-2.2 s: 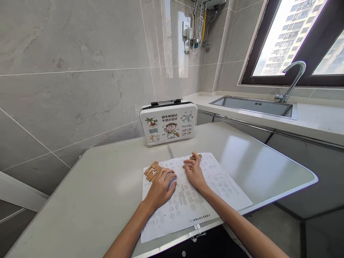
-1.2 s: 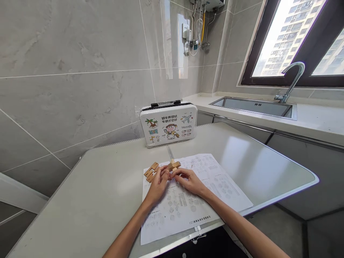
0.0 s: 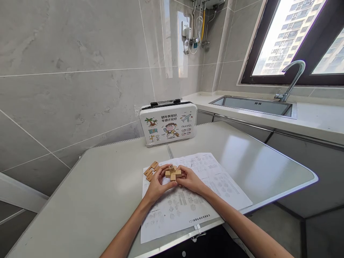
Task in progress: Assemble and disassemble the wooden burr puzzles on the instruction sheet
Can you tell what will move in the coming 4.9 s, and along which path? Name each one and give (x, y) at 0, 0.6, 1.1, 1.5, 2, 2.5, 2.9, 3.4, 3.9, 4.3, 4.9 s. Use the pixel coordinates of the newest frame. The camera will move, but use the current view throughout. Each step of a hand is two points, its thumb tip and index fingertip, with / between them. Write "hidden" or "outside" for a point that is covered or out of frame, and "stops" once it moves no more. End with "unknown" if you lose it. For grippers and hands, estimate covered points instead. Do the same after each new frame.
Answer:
small light wooden burr puzzle: (173, 173) (172, 172) (172, 171) (171, 171) (168, 170) (172, 175) (167, 181) (163, 186) stops
left hand: (177, 183)/(172, 166) (174, 177)/(167, 163) (173, 176)/(166, 163) (177, 179)/(169, 165) (173, 175)/(165, 165) (175, 183)/(170, 169) (160, 168)/(157, 164) (145, 164)/(145, 163) (143, 167)/(145, 164) stops
right hand: (174, 180)/(179, 177) (174, 180)/(173, 170) (177, 173)/(177, 169) (175, 179)/(171, 172) (179, 167)/(178, 167) (181, 169)/(181, 168) (174, 178)/(175, 180) (175, 176)/(174, 182) (175, 176)/(174, 181) (175, 177)/(174, 182) (172, 177)/(172, 182)

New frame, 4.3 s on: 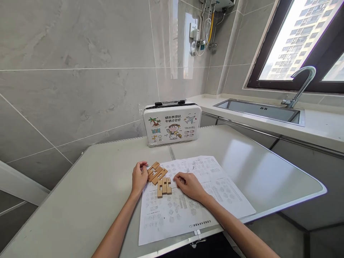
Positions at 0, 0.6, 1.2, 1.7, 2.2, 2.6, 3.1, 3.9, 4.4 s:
left hand: (145, 166)/(147, 164) (145, 167)/(146, 165) (150, 168)/(150, 167) (157, 175)/(151, 171) (155, 176)/(150, 174) (153, 177)/(145, 176) (153, 176)/(146, 174) (152, 177)/(147, 177) (152, 177)/(147, 177)
right hand: (176, 179)/(175, 184) (174, 178)/(173, 183) (168, 168)/(168, 173) (168, 170)/(168, 175) stops

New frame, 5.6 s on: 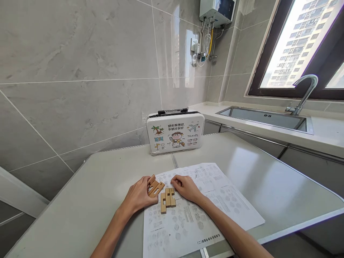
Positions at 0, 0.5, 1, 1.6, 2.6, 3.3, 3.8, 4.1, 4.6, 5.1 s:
brown wooden slat cross puzzle: (155, 186) (153, 184) (153, 182) (154, 179) (168, 184) (168, 182) (168, 175) (168, 173) (167, 175) (166, 176)
left hand: (156, 195)/(153, 185) (153, 191)/(153, 181) (154, 187)/(151, 184) (154, 185)/(153, 182) (167, 185)/(167, 179) (165, 181)/(166, 185) (162, 179)/(165, 181) stops
right hand: (173, 182)/(172, 186) (173, 181)/(173, 186) (173, 181)/(173, 187) (173, 182)/(172, 187) (172, 177)/(174, 182) (177, 170)/(172, 173) (176, 173)/(170, 168) (175, 176)/(171, 167) (175, 180)/(169, 169) (174, 183)/(168, 170)

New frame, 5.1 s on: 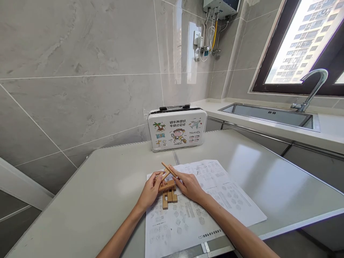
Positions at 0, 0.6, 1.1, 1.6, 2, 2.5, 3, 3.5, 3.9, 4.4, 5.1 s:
brown wooden slat cross puzzle: (168, 172) (168, 173) (168, 172) (166, 171) (163, 170) (159, 166) (164, 168) (168, 168) (167, 170) (167, 172) (166, 174)
left hand: (162, 175)/(165, 175) (163, 175)/(165, 173) (164, 175)/(166, 173) (162, 174)/(165, 172) (160, 173)/(162, 171) (157, 171)/(159, 169) (160, 176)/(162, 171) (160, 178)/(164, 172) (160, 179)/(164, 173) (161, 180)/(165, 173) (162, 180)/(164, 178)
right hand: (175, 178)/(169, 166) (175, 180)/(168, 167) (176, 179)/(169, 168) (177, 180)/(169, 167) (173, 176)/(172, 174) (176, 173)/(173, 172) (178, 170)/(177, 171) (177, 171)/(180, 175) (175, 174)/(179, 179) (173, 175)/(178, 181) (172, 177)/(175, 183)

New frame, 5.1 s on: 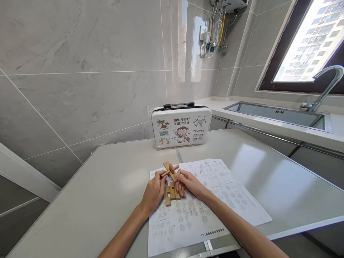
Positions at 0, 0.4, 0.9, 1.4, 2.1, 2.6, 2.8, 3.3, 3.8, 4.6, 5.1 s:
small light wooden burr puzzle: (172, 193) (172, 193) (172, 193) (172, 193) (172, 191) (172, 190) (172, 190) (170, 189) (171, 179) stops
brown wooden slat cross puzzle: (170, 171) (171, 171) (176, 163) (200, 157) (215, 158) stops
left hand: (165, 177)/(167, 174) (165, 177)/(167, 175) (169, 177)/(167, 172) (181, 210)/(182, 182) (179, 202)/(178, 180) (177, 205)/(170, 185) (177, 204)/(171, 183) (175, 206)/(169, 183) (174, 186)/(168, 169) (176, 185)/(169, 170) (176, 188)/(171, 171)
right hand: (175, 174)/(178, 180) (176, 176)/(180, 183) (182, 167)/(184, 175) (200, 155)/(201, 162) (214, 155)/(212, 162) (195, 158)/(196, 163) (181, 167)/(183, 172) (174, 200)/(174, 182) (174, 191)/(173, 174) (176, 177)/(171, 173) (176, 177)/(173, 174)

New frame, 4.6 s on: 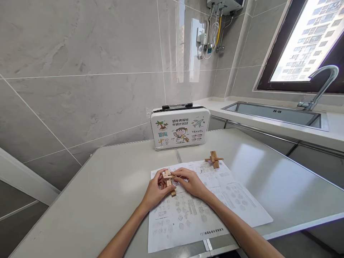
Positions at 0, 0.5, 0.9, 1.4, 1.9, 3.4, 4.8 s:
small light wooden burr puzzle: (168, 178) (169, 178) (168, 178) (162, 173) (162, 173) (172, 182) (196, 158)
left hand: (175, 186)/(169, 171) (176, 189)/(170, 172) (175, 187)/(170, 172) (169, 178)/(162, 167) (169, 177)/(161, 167) (179, 193)/(175, 173) (173, 182)/(170, 172)
right hand: (175, 178)/(170, 174) (175, 178)/(172, 175) (176, 178)/(173, 174) (171, 197)/(169, 182) (173, 191)/(169, 174) (174, 183)/(171, 176) (196, 157)/(195, 163)

